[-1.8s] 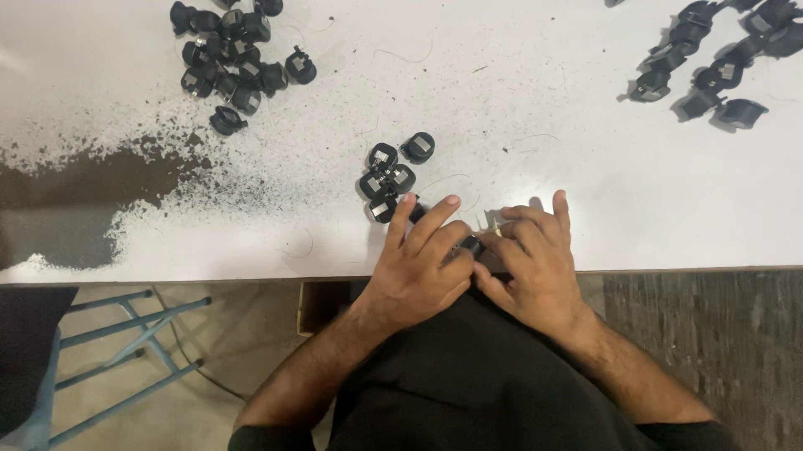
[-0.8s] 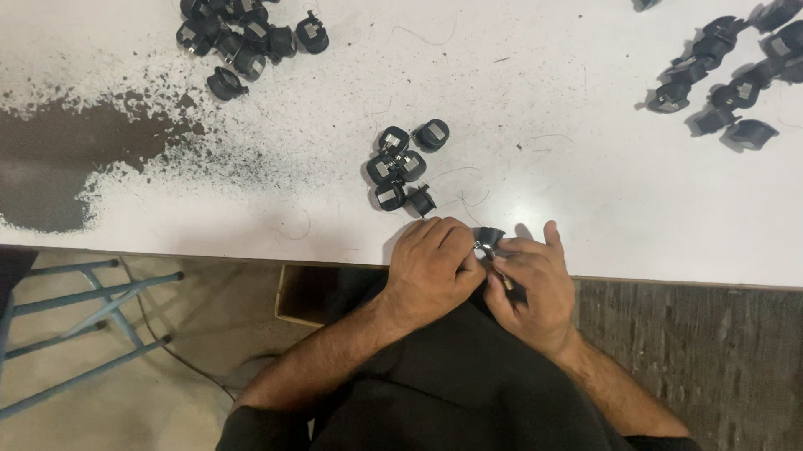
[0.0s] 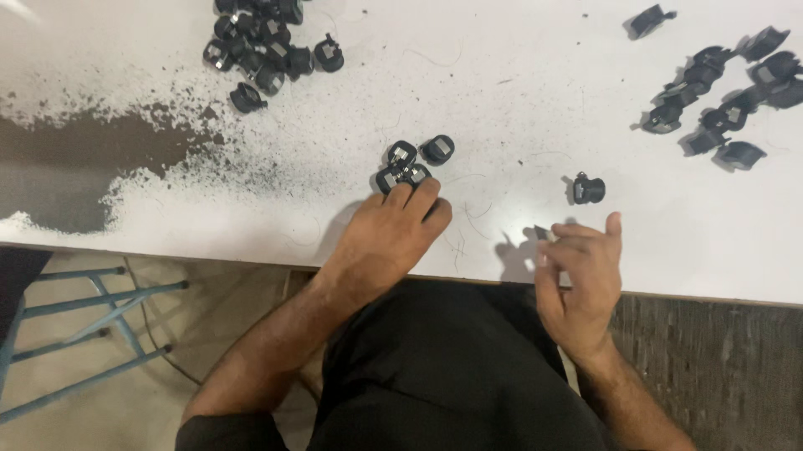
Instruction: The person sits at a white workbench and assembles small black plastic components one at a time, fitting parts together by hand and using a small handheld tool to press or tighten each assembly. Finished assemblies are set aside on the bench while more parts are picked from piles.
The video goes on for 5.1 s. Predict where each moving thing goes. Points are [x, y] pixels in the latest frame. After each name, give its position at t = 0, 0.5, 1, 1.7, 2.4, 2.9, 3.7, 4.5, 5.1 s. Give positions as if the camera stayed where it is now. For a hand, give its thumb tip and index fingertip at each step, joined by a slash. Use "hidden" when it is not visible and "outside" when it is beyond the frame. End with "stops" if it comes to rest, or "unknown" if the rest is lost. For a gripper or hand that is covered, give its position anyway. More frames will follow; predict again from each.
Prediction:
small metal hand tool: [545, 238] [491, 232] [510, 229] [498, 277] [498, 283] [499, 285] [497, 294] [522, 236] [500, 229]
black plastic bobbin: [457, 231] [477, 242] [486, 252] [478, 248] [482, 244] [485, 243] [480, 242] [482, 240] [480, 246]
left hand: [418, 225]/[434, 204] [465, 266]/[464, 256] [491, 271]/[497, 261] [474, 277]/[461, 256] [476, 261]/[471, 259] [470, 261]/[470, 256] [464, 256]/[464, 251] [467, 257]/[455, 229] [467, 262]/[462, 259]
right hand: [544, 253]/[543, 243] [480, 265]/[488, 238] [497, 272]/[503, 241] [494, 282]/[506, 268] [485, 277]/[493, 269] [487, 277]/[494, 271] [488, 279]/[494, 277] [512, 259]/[508, 243] [476, 265]/[488, 238]

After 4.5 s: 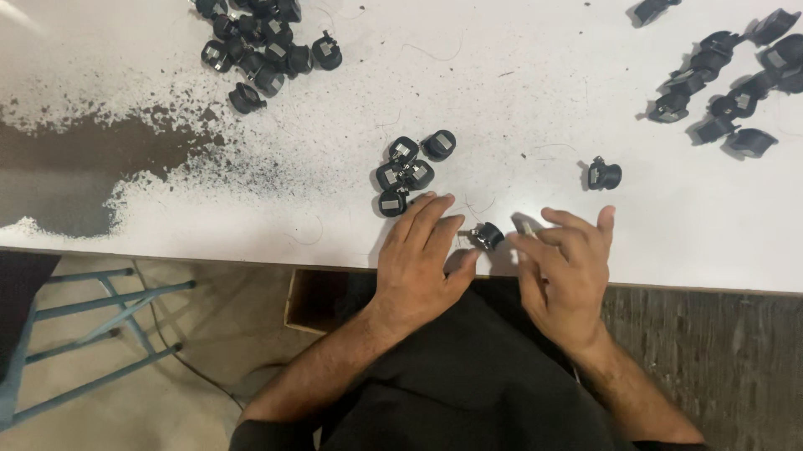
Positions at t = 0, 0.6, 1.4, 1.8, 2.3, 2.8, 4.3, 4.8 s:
small metal hand tool: [526, 231] [503, 224] [497, 281] [502, 282] [546, 225] [482, 212] [499, 280] [494, 280]
black plastic bobbin: [486, 236] [486, 242] [485, 249] [487, 251] [592, 195] stops
black plastic bobbin: [393, 202] [393, 202] [393, 202] [393, 202] [393, 204] [463, 243] [479, 246] [479, 245]
left hand: [470, 253]/[458, 225] [471, 258]/[465, 255] [464, 260]/[456, 256] [469, 262]/[462, 259] [406, 216]/[380, 200] [449, 250]/[456, 228] [464, 263]/[466, 257] [472, 264]/[467, 262]
right hand: [516, 254]/[512, 238] [480, 261]/[491, 234] [485, 280]/[495, 268] [491, 278]/[498, 270] [547, 243]/[544, 237] [469, 264]/[471, 226] [487, 275]/[497, 268] [481, 277]/[489, 269]

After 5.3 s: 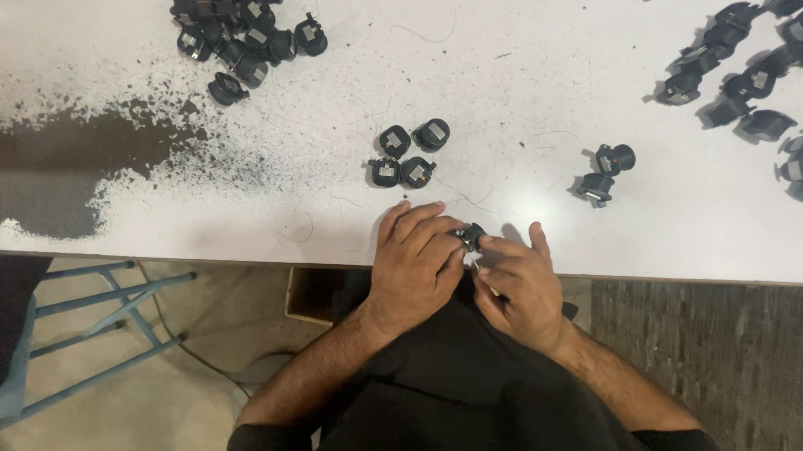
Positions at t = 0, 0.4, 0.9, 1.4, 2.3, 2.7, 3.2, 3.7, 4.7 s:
small metal hand tool: [487, 281] [490, 280] [511, 215] [495, 213] [509, 228] [501, 266] [545, 212] [511, 212] [474, 205]
black plastic bobbin: [470, 236] [472, 239] [471, 235] [479, 234] [477, 238] [477, 240] [578, 177] stops
black plastic bobbin: [417, 173] [417, 173] [417, 173] [417, 173] [417, 173] [417, 173] [413, 165] [468, 220] [550, 169]
black plastic bobbin: [385, 172] [385, 172] [385, 172] [385, 172] [385, 172] [385, 172] [385, 172] [385, 172] [453, 230]
left hand: [459, 249]/[457, 244] [458, 251]/[461, 242] [463, 247]/[460, 217] [453, 248]/[451, 241] [459, 243]/[448, 242] [466, 246]/[457, 245] [403, 188]/[427, 149] [478, 245]/[463, 198] [462, 245]/[443, 218]
right hand: [477, 275]/[488, 276] [480, 266]/[485, 269] [490, 255]/[500, 229] [471, 253]/[485, 225] [492, 255]/[496, 239] [488, 260]/[494, 252] [542, 229]/[540, 221] [489, 255]/[492, 220] [460, 256]/[465, 218]

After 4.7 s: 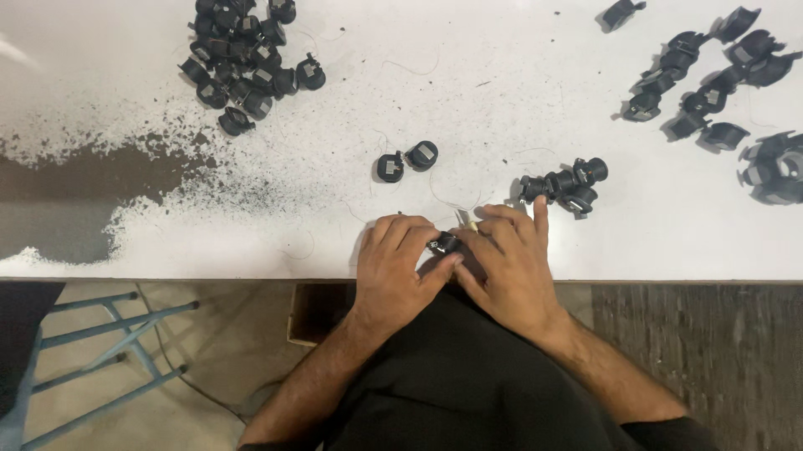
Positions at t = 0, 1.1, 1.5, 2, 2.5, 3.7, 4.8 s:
small metal hand tool: [467, 222] [489, 271] [484, 274] [477, 270] hidden [473, 228] [485, 271]
black plastic bobbin: [445, 243] [463, 241] [464, 241] [463, 241] [461, 239] [456, 248] [470, 247]
left hand: [457, 260]/[437, 234] [456, 259]/[450, 250] [457, 263]/[454, 259] [451, 259]/[450, 255] [448, 260]/[450, 251] [437, 260]/[432, 253] [456, 260]/[449, 258]
right hand: [456, 271]/[459, 234] [481, 273]/[487, 262] [477, 272]/[480, 263] [478, 273]/[481, 270] [472, 267]/[472, 267] [456, 266]/[467, 239] [480, 277]/[488, 263]

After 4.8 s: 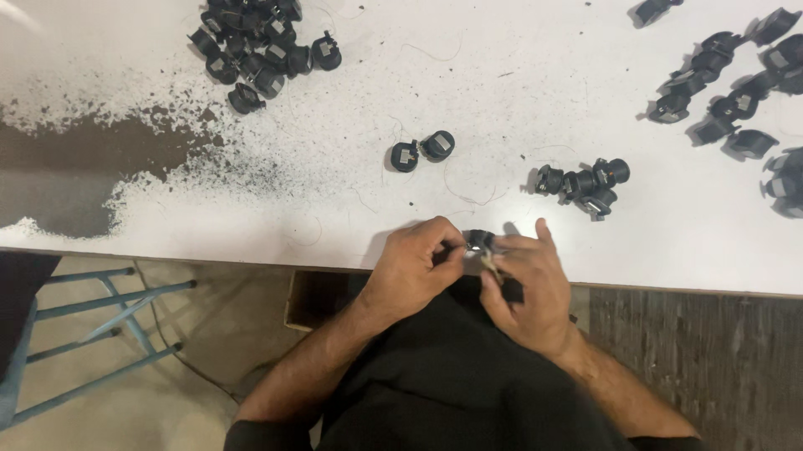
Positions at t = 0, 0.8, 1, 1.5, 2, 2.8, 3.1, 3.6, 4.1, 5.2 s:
small metal hand tool: [492, 267] [498, 276] [520, 256] [506, 219] [506, 220] [557, 216] [492, 212] [487, 217] [489, 214] [485, 274]
black plastic bobbin: [478, 242] [483, 243] [499, 220] [583, 162] stops
black plastic bobbin: [438, 145] [438, 145] [438, 145] [467, 204] [482, 245] [539, 207] stops
black plastic bobbin: [404, 157] [404, 157] [404, 157] [404, 157] [404, 157] [433, 175] [468, 233] [467, 234] [466, 235] [461, 238]
left hand: [463, 254]/[456, 252] [469, 255]/[463, 251] [466, 225]/[458, 211] [467, 215]/[454, 193] [473, 273]/[483, 222] [440, 189]/[425, 164] [476, 254]/[459, 226] [479, 248]/[473, 241] [448, 283]/[431, 257] [452, 258]/[450, 256]
right hand: [486, 273]/[495, 259] [489, 271]/[494, 266] [506, 253]/[511, 242] [503, 257]/[497, 234] [478, 259]/[501, 231] [545, 235]/[544, 223] [475, 257]/[483, 223] [470, 261]/[483, 231] [462, 263]/[480, 226] [474, 269]/[477, 262]

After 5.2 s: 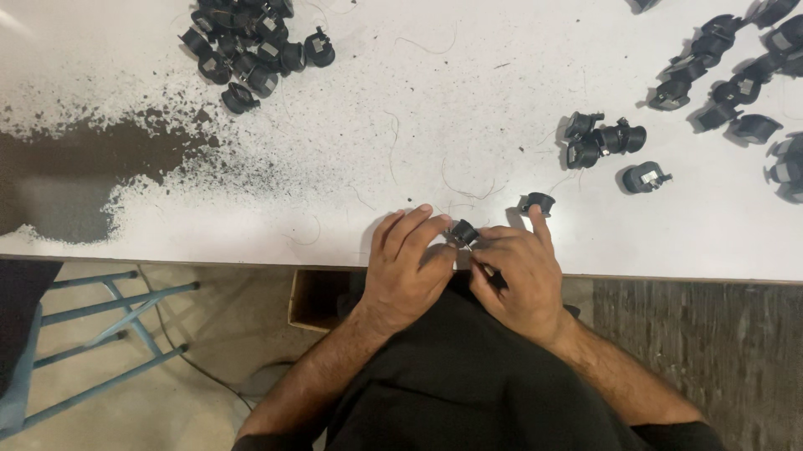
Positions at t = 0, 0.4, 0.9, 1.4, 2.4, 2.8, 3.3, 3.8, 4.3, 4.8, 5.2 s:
small metal hand tool: [487, 268] [487, 268] [486, 270] [487, 269] [507, 206] [491, 208] [473, 221] [481, 217] [481, 218] [485, 214] [490, 213]
left hand: [453, 253]/[451, 252] [450, 247]/[446, 244] [455, 256]/[454, 253] [449, 246]/[449, 239] [419, 236]/[409, 199] [441, 245]/[441, 240] [444, 228]/[441, 225] [444, 257]/[441, 257] [453, 248]/[450, 247] [443, 244]/[441, 238] [450, 248]/[443, 243]
right hand: [475, 264]/[479, 256] [475, 264]/[479, 258] [475, 265]/[480, 258] [476, 264]/[483, 261] [502, 249]/[492, 226] [471, 251]/[482, 223] [461, 265]/[471, 242] [464, 259]/[477, 237] [465, 260]/[476, 235] [472, 257]/[483, 233] [476, 255]/[487, 227]

